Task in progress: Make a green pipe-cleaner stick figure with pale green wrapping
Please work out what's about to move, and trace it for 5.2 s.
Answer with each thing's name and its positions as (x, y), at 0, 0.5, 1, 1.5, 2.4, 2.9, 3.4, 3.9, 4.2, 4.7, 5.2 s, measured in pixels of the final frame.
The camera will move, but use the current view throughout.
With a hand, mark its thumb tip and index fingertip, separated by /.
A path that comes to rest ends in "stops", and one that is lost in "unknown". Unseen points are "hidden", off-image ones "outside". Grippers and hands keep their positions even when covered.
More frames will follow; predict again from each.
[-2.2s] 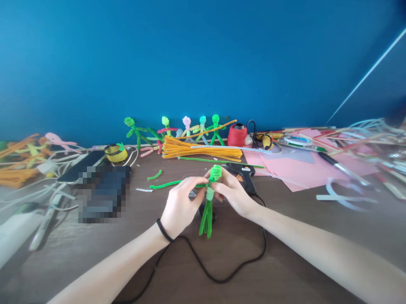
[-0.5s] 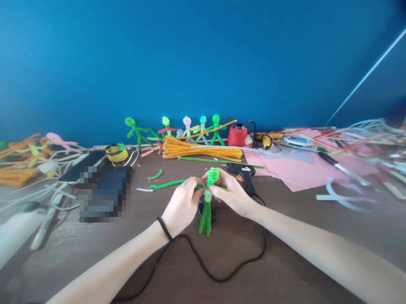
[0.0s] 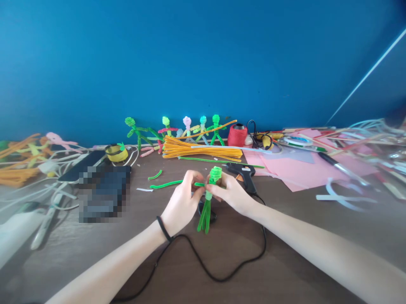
pale green pipe cleaner: hidden hidden hidden hidden hidden hidden hidden (157, 212) (156, 211) (156, 210) (197, 188)
left hand: (202, 188)/(202, 182) (204, 193)/(205, 193) (203, 192)/(205, 190) (206, 191)/(205, 191) (207, 190)/(204, 193) (210, 191)/(204, 194) (207, 188)/(203, 198) (202, 188)/(207, 187) (203, 190)/(207, 188) (202, 188)/(205, 191) (203, 188)/(203, 184)

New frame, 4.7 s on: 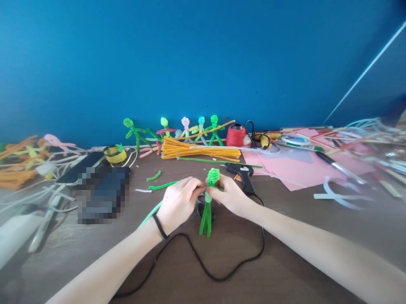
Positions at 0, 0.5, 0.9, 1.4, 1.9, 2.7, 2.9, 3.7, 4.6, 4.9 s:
green pipe-cleaner stick figure: (208, 199) (209, 197) (209, 195) (211, 194) (209, 201) (211, 188) (212, 187) (211, 197) (214, 189) (215, 188)
pale green pipe cleaner: (154, 211) (196, 188) (197, 185) (148, 207) (163, 175) (164, 186) (159, 190) (145, 189) (163, 188) (156, 203)
left hand: (200, 188)/(203, 191) (201, 188)/(201, 184) (195, 186)/(199, 187) (198, 186)/(203, 188) (198, 183)/(196, 181) (202, 187)/(203, 190) (201, 188)/(203, 191) (199, 182)/(201, 180) (205, 188)/(204, 192) (204, 190)/(202, 195)
right hand: (208, 190)/(209, 188) (208, 187)/(210, 187) (206, 185)/(209, 185) (208, 183)/(210, 184) (206, 193)/(208, 194) (209, 177)/(212, 180) (210, 176)/(213, 180) (207, 187)/(209, 186) (212, 177)/(214, 178) (212, 176)/(215, 180)

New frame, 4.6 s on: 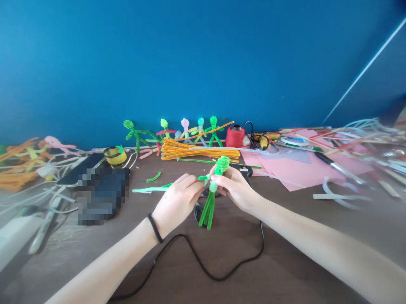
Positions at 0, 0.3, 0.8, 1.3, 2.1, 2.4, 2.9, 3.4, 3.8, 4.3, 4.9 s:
green pipe-cleaner stick figure: (213, 189) (214, 188) (214, 194) (214, 195) (214, 192) (213, 197) (216, 196) (214, 190) (214, 195) (215, 198) (215, 190)
pale green pipe cleaner: (162, 189) (156, 203) (144, 199) (151, 185) (160, 187) (147, 186) (150, 191) (157, 198) (149, 196) (148, 187) (162, 186)
left hand: (204, 188)/(204, 193) (203, 190)/(201, 195) (198, 183)/(196, 182) (196, 185)/(201, 180) (200, 189)/(196, 196) (200, 183)/(195, 185) (196, 182)/(194, 187) (196, 190)/(199, 195) (196, 183)/(192, 189) (191, 185)/(194, 186) (200, 194)/(197, 199)
right hand: (211, 177)/(213, 179) (211, 177)/(214, 180) (209, 186)/(210, 185) (210, 184)/(211, 185) (209, 180)/(212, 183) (208, 187)/(209, 186) (211, 184)/(212, 184) (211, 178)/(213, 180) (209, 184)/(210, 184) (211, 186)/(211, 186) (211, 177)/(213, 178)

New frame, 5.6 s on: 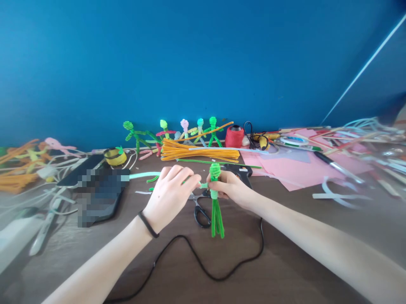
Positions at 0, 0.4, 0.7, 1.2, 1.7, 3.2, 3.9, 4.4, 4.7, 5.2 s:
green pipe-cleaner stick figure: (214, 197) (216, 201) (217, 194) (214, 189) (214, 197) (212, 192) (214, 201) (213, 192) (212, 193) (213, 202)
pale green pipe cleaner: (155, 174) (157, 179) (160, 181) (165, 181) (156, 178) (154, 194) (146, 191) (159, 193) (153, 209) (146, 199)
left hand: (196, 184)/(196, 185) (197, 182)/(195, 186) (198, 186)/(196, 190) (197, 192)/(196, 198) (196, 186)/(190, 191) (194, 188)/(193, 196) (197, 184)/(189, 188) (197, 192)/(198, 194) (194, 197)/(198, 198) (198, 189)/(189, 191)
right hand: (208, 187)/(209, 185) (210, 191)/(209, 190) (213, 183)/(211, 183) (211, 177)/(214, 178) (208, 188)/(209, 187) (209, 181)/(212, 184) (209, 192)/(208, 191) (210, 180)/(210, 181) (208, 181)/(211, 184) (207, 194)/(209, 195)

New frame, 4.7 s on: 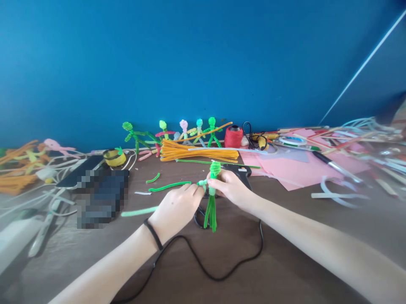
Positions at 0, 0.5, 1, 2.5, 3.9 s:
green pipe-cleaner stick figure: (212, 193) (213, 202) (213, 196) (211, 196) (210, 194)
pale green pipe cleaner: (154, 209) (147, 200) (158, 191) (158, 190) (156, 201)
left hand: (194, 197)/(198, 199) (198, 189)/(189, 192) (197, 192)/(195, 196) (204, 195)/(197, 198) (189, 192)/(194, 193)
right hand: (208, 182)/(211, 184) (207, 194)/(209, 196) (209, 185)/(209, 185) (207, 184)/(209, 186) (211, 184)/(215, 184)

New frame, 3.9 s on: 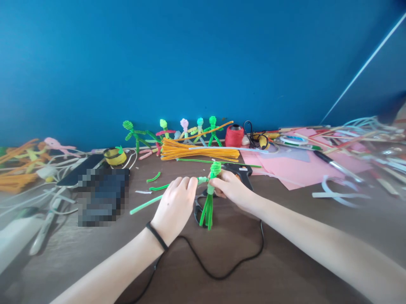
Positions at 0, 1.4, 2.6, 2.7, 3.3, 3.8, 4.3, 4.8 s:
green pipe-cleaner stick figure: (210, 193) (207, 200) (207, 196) (206, 196) (207, 190) (208, 186) (207, 189) (207, 192)
pale green pipe cleaner: (156, 199) (199, 188) (199, 185) (199, 184) (199, 180) (200, 179) (156, 194) (154, 192)
left hand: (189, 191)/(194, 192) (196, 184)/(197, 187) (204, 187)/(201, 195) (203, 186)/(201, 193) (200, 186)/(195, 181) (198, 188)/(200, 192) (192, 189)/(197, 190) (195, 181)/(196, 186)
right hand: (212, 183)/(215, 183) (207, 192)/(209, 193) (207, 187)/(210, 187) (206, 186)/(210, 187) (208, 180)/(210, 181) (210, 175)/(212, 176) (209, 179)/(212, 182) (207, 186)/(209, 185)

